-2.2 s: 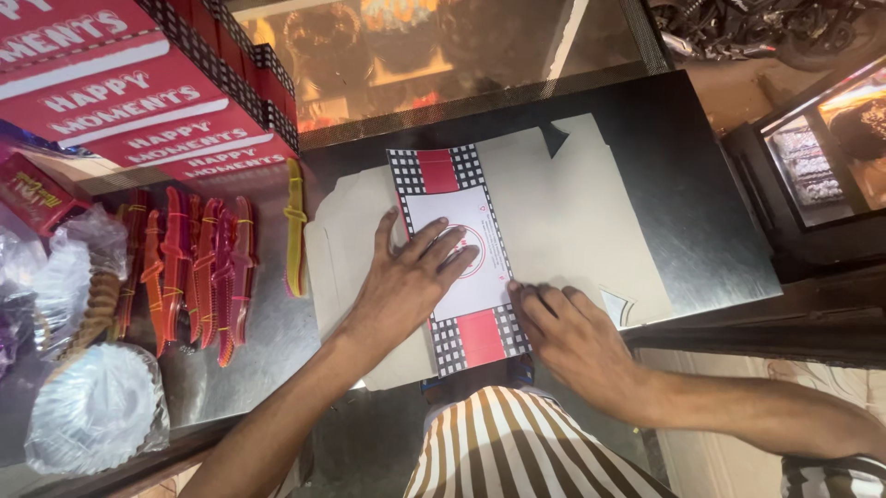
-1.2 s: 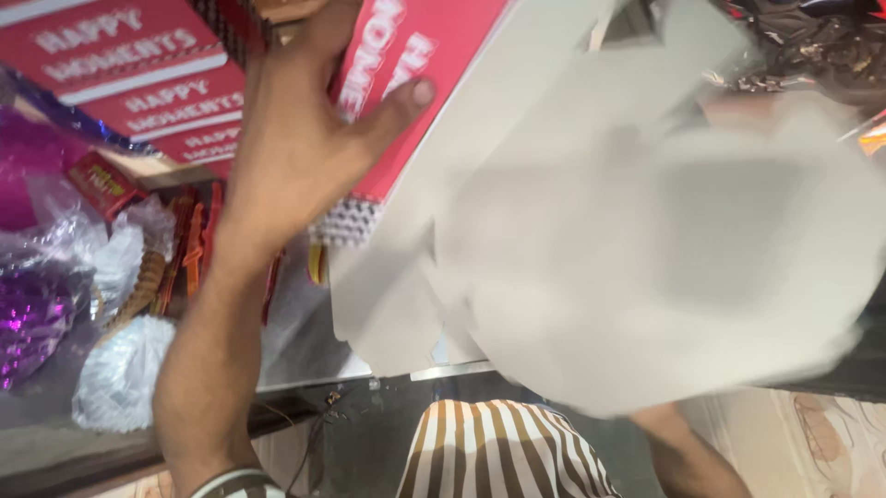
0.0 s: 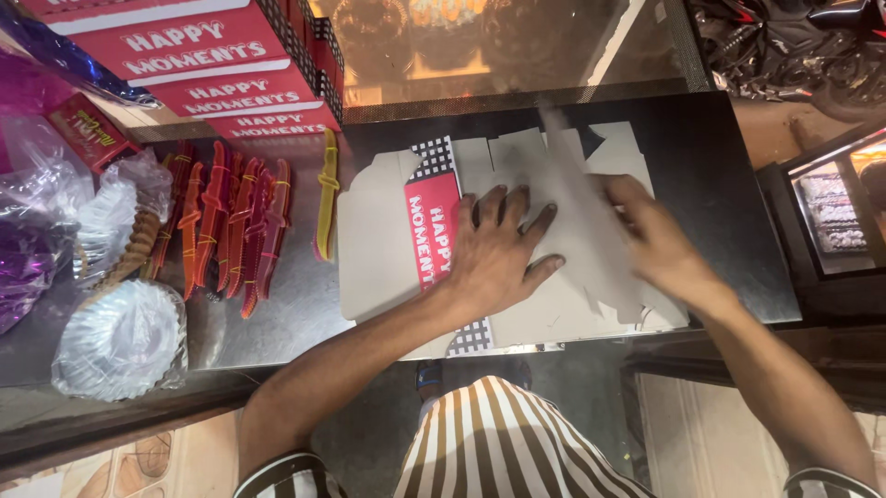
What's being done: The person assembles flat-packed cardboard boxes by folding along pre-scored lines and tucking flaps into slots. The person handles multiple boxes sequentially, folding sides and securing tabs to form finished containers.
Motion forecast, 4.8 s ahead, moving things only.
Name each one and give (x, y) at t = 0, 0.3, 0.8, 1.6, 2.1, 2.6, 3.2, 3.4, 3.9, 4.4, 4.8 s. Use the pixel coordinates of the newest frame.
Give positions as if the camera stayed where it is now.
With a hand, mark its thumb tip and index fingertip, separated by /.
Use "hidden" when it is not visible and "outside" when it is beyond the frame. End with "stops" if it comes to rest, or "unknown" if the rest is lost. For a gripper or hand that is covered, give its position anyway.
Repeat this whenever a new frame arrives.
red and checkered cardboard box blank: (512, 242) (498, 245) (493, 248) (494, 246) (492, 250) (490, 253) (490, 255) (488, 251) stops
left hand: (557, 262)/(545, 210) (482, 264)/(496, 228) (536, 273)/(520, 200) (560, 275)/(545, 187) (562, 276)/(541, 183) (565, 276)/(530, 177) (560, 277)/(529, 182) (560, 275)/(529, 182) (552, 262)/(524, 179) (489, 247)/(464, 157) (490, 238)/(460, 147)
right hand: (600, 231)/(590, 188) (541, 228)/(533, 197) (548, 240)/(529, 215) (558, 242)/(562, 204) (559, 221)/(556, 197) (557, 183)/(541, 166) (581, 253)/(563, 221) (596, 289)/(578, 256) (615, 338)/(586, 291) (586, 324)/(587, 291) (572, 329)/(588, 294)

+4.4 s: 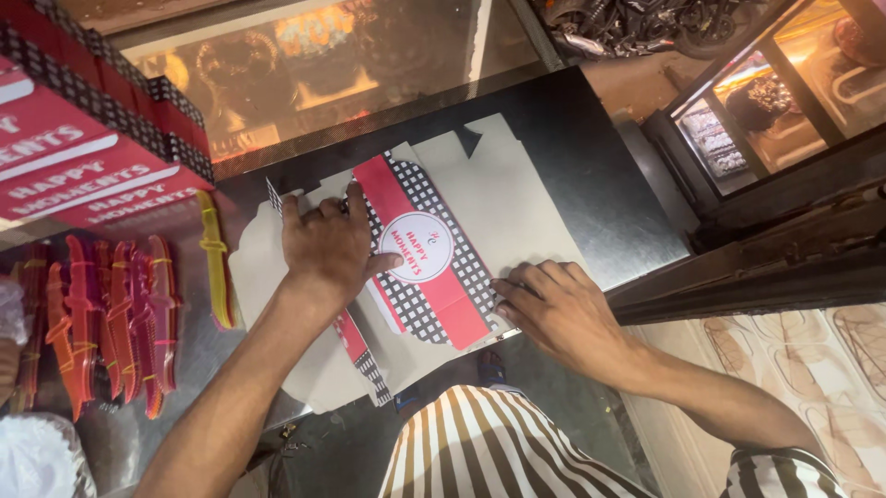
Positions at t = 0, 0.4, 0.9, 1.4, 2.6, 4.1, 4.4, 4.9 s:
red and checkered cardboard box blank: (395, 270) (398, 265) (392, 264) (446, 219) (410, 230) (411, 217) (410, 224) (426, 209)
left hand: (400, 264)/(349, 181) (397, 255)/(341, 172) (412, 204)/(355, 124) (513, 275)/(498, 208) (474, 296)/(460, 278) (475, 284)/(456, 268) (460, 290)/(457, 272) (475, 262)/(468, 261)
right hand: (507, 316)/(499, 283) (495, 324)/(501, 286) (497, 325)/(504, 289) (600, 224)/(606, 185) (542, 293)/(529, 257) (530, 240)/(560, 174) (525, 302)/(557, 258) (490, 324)/(493, 275)

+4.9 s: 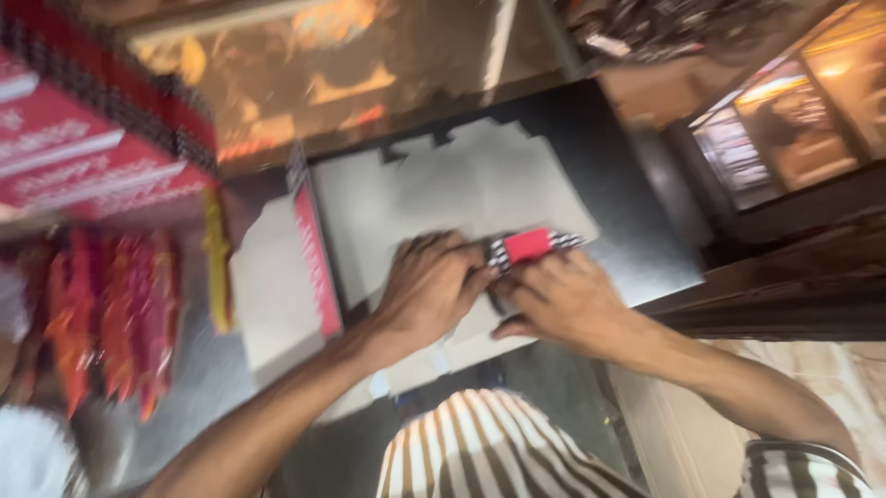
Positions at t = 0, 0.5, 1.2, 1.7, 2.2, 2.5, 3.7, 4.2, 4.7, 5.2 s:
red and checkered cardboard box blank: (436, 221) (425, 212) (427, 221) (443, 217) (405, 237) (408, 243) (412, 236) (420, 239) (421, 236) (411, 234)
left hand: (484, 278)/(476, 276) (492, 277)/(472, 277) (497, 285)/(471, 281) (511, 260)/(484, 266) (379, 374)/(358, 323) (433, 338)/(396, 307) (450, 300)/(422, 300) (390, 343)/(388, 311) (393, 358)/(389, 317) (387, 351)/(367, 330)
right hand: (496, 342)/(501, 292) (521, 276)/(540, 256) (550, 269)/(571, 177) (507, 308)/(480, 288) (506, 317)/(483, 282) (471, 307)/(479, 283) (479, 286)/(475, 244) (513, 277)/(517, 254) (443, 357)/(438, 302) (452, 327)/(446, 301)

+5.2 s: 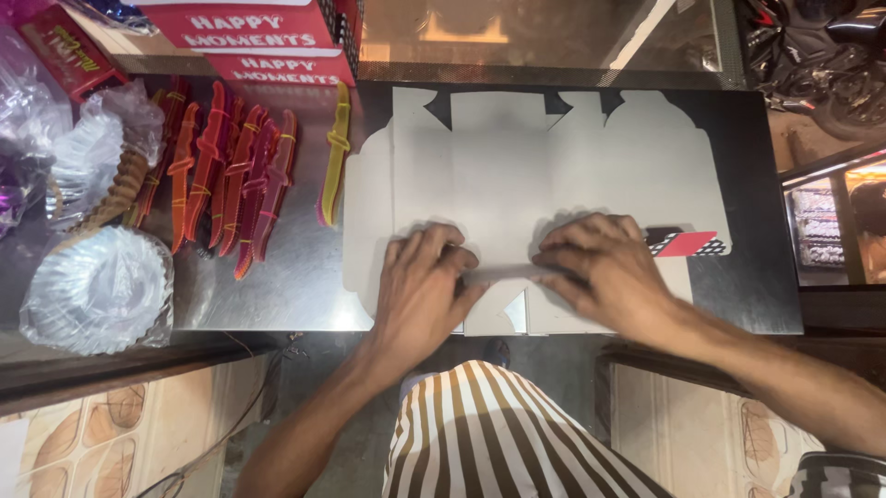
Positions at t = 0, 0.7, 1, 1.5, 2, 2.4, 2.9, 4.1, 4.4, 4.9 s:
red and checkered cardboard box blank: (540, 187) (549, 184) (546, 180) (548, 179) (544, 180) (547, 186) (555, 183) (565, 179) (562, 176) (562, 110)
left hand: (484, 289)/(467, 264) (495, 266)/(458, 242) (477, 270)/(456, 251) (468, 307)/(440, 233) (421, 312)/(416, 269) (424, 310)/(418, 273) (433, 275)/(410, 264) (436, 276)/(416, 264) (440, 238)/(396, 198) (378, 102)/(307, 4)
right hand: (543, 289)/(543, 264) (522, 272)/(528, 180) (545, 271)/(527, 185) (551, 257)/(558, 243) (523, 290)/(514, 244) (463, 302)/(460, 266) (460, 268)/(471, 256) (465, 274)/(459, 238) (460, 242)/(458, 227) (799, 95)/(828, 51)

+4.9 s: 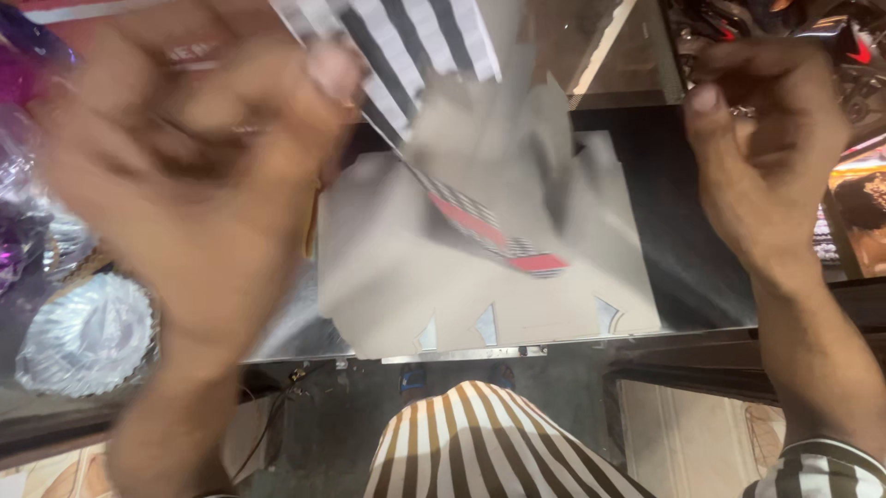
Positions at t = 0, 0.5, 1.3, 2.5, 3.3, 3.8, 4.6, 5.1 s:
red and checkered cardboard box blank: (478, 138) (464, 125) (470, 222) (469, 220) (469, 212) (473, 220) stops
left hand: (318, 145)/(253, 75) (438, 67)/(436, 27) (613, 141)/(637, 117) (589, 267)/(573, 260) (590, 263)/(577, 253) (522, 282)/(535, 249) (524, 276)/(508, 260) (532, 266)/(505, 245)
right hand: (703, 106)/(721, 67) (656, 169)/(663, 168) (630, 286)/(617, 252) (603, 267)/(652, 197) (623, 269)/(626, 243) (637, 246)/(635, 247) (574, 283)/(586, 261) (544, 275)/(599, 196)

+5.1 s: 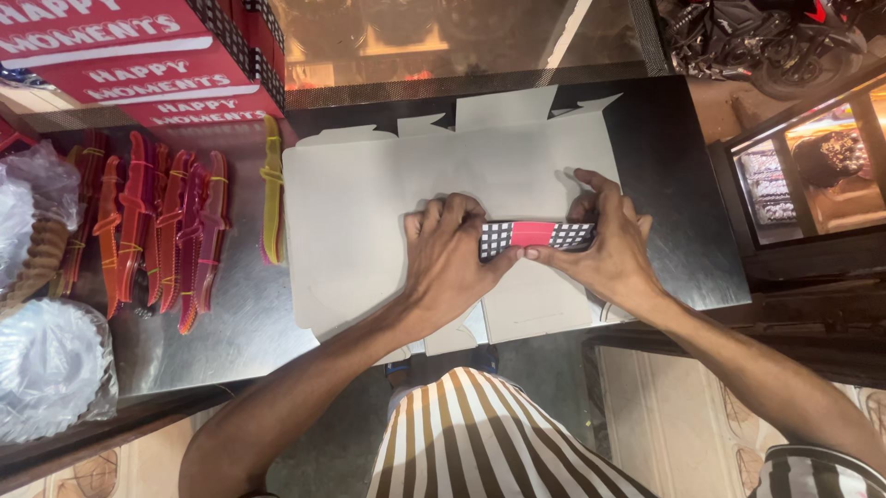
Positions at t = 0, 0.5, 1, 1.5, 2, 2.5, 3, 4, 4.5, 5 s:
red and checkered cardboard box blank: (450, 208) (451, 208) (458, 203) (474, 207) (473, 204) (477, 196) (475, 198) (490, 191) (487, 189) (479, 177)
left hand: (514, 256)/(485, 234) (500, 256)/(479, 240) (497, 260)/(486, 227) (458, 299)/(460, 249) (461, 292)/(455, 259) (470, 265)/(452, 262) (466, 264)/(448, 261) (421, 306)/(420, 266) (422, 313)/(413, 282) (407, 279)/(386, 274)
right hand: (527, 264)/(580, 175) (555, 252)/(582, 170) (570, 245)/(570, 236) (575, 251)/(610, 195) (503, 278)/(503, 238) (488, 259)/(508, 234) (503, 254)/(508, 233) (538, 253)/(554, 227) (485, 290)/(474, 253) (458, 258)/(474, 233)

